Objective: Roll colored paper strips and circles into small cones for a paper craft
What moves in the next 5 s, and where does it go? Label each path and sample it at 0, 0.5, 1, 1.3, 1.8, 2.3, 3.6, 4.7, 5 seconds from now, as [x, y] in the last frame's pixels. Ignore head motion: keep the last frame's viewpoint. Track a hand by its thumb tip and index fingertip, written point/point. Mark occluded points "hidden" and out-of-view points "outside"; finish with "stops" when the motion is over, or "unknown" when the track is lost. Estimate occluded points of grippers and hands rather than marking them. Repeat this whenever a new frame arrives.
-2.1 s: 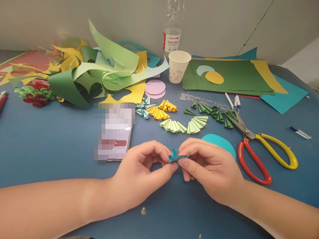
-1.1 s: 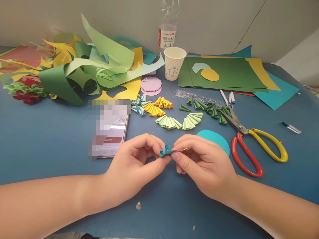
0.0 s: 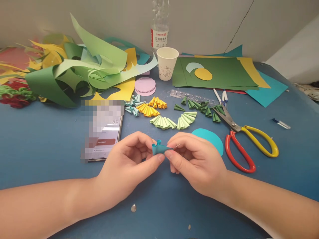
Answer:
teal paper cone: [160, 148] [161, 148] [160, 148] [162, 147] [161, 147] [157, 149] [158, 153] stops
thin metal needle: [176, 147] hidden hidden hidden hidden [155, 142] [154, 181] stops
left hand: [163, 154]/[151, 154] [164, 154]/[152, 156] [165, 152]/[151, 155] [165, 153]/[152, 159] [166, 153]/[149, 159] [164, 153]/[156, 142] [168, 164]/[154, 141] [172, 167]/[154, 142] [170, 167]/[156, 141]
right hand: [165, 153]/[168, 157] [164, 152]/[169, 155] [163, 152]/[167, 154] [163, 150]/[168, 154] [162, 154]/[169, 160] [163, 152]/[164, 157] [156, 159]/[165, 159] stops

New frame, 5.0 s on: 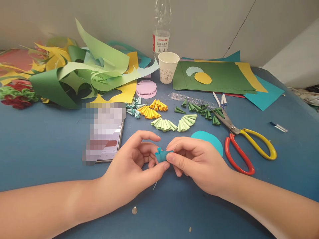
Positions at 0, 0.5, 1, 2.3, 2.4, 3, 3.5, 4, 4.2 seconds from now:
teal paper cone: [162, 155] [164, 154] [164, 154] [165, 155] [166, 155] [169, 152] [168, 152] [171, 155] [172, 155]
left hand: [171, 168]/[157, 143] [167, 161]/[153, 165] [168, 160]/[153, 166] [171, 167]/[158, 165] [171, 165]/[159, 166] [174, 164]/[163, 164] [167, 160]/[166, 165] [159, 162]/[176, 164] [159, 161]/[177, 164]
right hand: [160, 161]/[168, 161] [165, 153]/[167, 158] [165, 157]/[168, 161] [165, 162]/[167, 162] [164, 161]/[168, 162] [161, 167]/[173, 159] [168, 159]/[174, 161] [170, 164]/[180, 172] [170, 164]/[182, 172]

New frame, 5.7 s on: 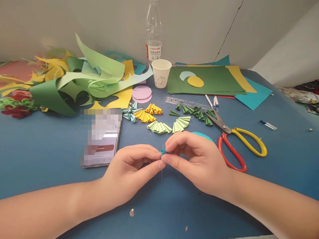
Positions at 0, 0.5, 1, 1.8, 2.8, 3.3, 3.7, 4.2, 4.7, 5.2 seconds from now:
teal paper cone: [163, 153] [165, 156] [161, 159] [151, 131] [140, 127] stops
thin metal needle: [162, 163] [164, 168] [161, 175] [149, 167] [169, 171] [151, 152] [139, 138] stops
teal paper circle: [202, 137] [202, 137] [202, 137] [202, 137] [198, 149] [199, 147] [198, 147] [198, 146] [199, 146] [165, 154]
left hand: [165, 161]/[167, 169] [167, 166]/[165, 174] [164, 164]/[162, 172] [142, 131]/[146, 134] [154, 169]/[162, 172] [135, 144]/[147, 145] [160, 176]/[166, 175] [160, 177]/[164, 178] [161, 176]/[166, 177] [157, 167]/[160, 173]
right hand: [161, 159]/[168, 154] [157, 167]/[168, 155] [157, 174]/[166, 159] [172, 186]/[164, 198] [191, 150]/[192, 140] [194, 150]/[192, 134] [191, 146]/[193, 137] [192, 144]/[189, 128] [200, 133]/[196, 132] [169, 168]/[176, 169]

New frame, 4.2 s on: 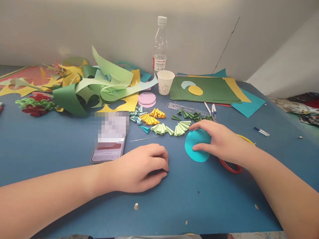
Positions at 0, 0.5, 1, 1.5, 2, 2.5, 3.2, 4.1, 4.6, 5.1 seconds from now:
teal paper circle: [198, 145] [199, 144] [171, 148] [167, 143] [167, 140] [167, 141] [168, 141] stops
left hand: [163, 174]/[167, 175] [164, 172]/[169, 174] [161, 165]/[163, 170] [161, 159]/[169, 160] [159, 159]/[166, 161] [159, 164]/[166, 167] [159, 162]/[166, 164] [159, 163]/[167, 164] [159, 165]/[167, 166] [160, 165]/[158, 173]
right hand: [192, 145]/[189, 131] [199, 135]/[196, 135] [171, 165]/[177, 167] [177, 159]/[172, 163] [176, 159]/[171, 159] [177, 162]/[174, 168] [176, 161]/[175, 165] [176, 160]/[174, 165] [178, 161]/[175, 168] [181, 166]/[185, 175]

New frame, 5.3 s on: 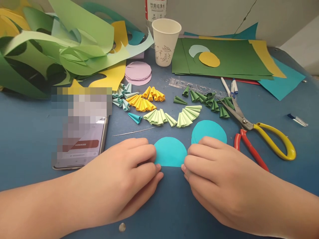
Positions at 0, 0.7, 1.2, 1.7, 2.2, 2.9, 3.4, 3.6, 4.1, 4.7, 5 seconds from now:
teal paper circle: [170, 153] [169, 152] [169, 153] [170, 158] [172, 165] [170, 163] [170, 160] [169, 157] stops
left hand: [157, 171]/[147, 185] [153, 173]/[158, 177] [156, 172]/[145, 185] [152, 166]/[168, 171] [149, 168]/[159, 172] [157, 179]/[163, 179] [157, 175]/[158, 180] [154, 169]/[157, 176] [153, 165]/[146, 177] [154, 166]/[147, 175] [154, 165]/[148, 174]
right hand: [189, 177]/[203, 194] [184, 174]/[176, 173] [189, 173]/[207, 189] [181, 171]/[188, 182] [184, 176]/[186, 189] [177, 179]/[186, 190] [181, 176]/[176, 182] [180, 173]/[173, 178] [180, 165]/[170, 165] [178, 163]/[165, 158] [177, 164]/[164, 157]

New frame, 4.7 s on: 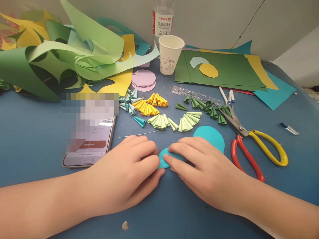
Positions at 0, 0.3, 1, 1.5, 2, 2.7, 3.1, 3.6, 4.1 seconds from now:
left hand: [158, 166]/[150, 175] [157, 166]/[151, 174] [155, 159]/[153, 166] [155, 155]/[151, 161] [155, 155]/[152, 161] [155, 156]/[152, 162] [154, 157]/[153, 161] [154, 155]/[161, 158] [155, 155]/[162, 159]
right hand: [179, 165]/[168, 160] [179, 166]/[167, 158] [176, 167]/[165, 158] [176, 167]/[164, 156] [177, 166]/[164, 156] [176, 167]/[165, 157] [175, 166]/[164, 156] [174, 167]/[164, 154] [178, 169]/[169, 163]

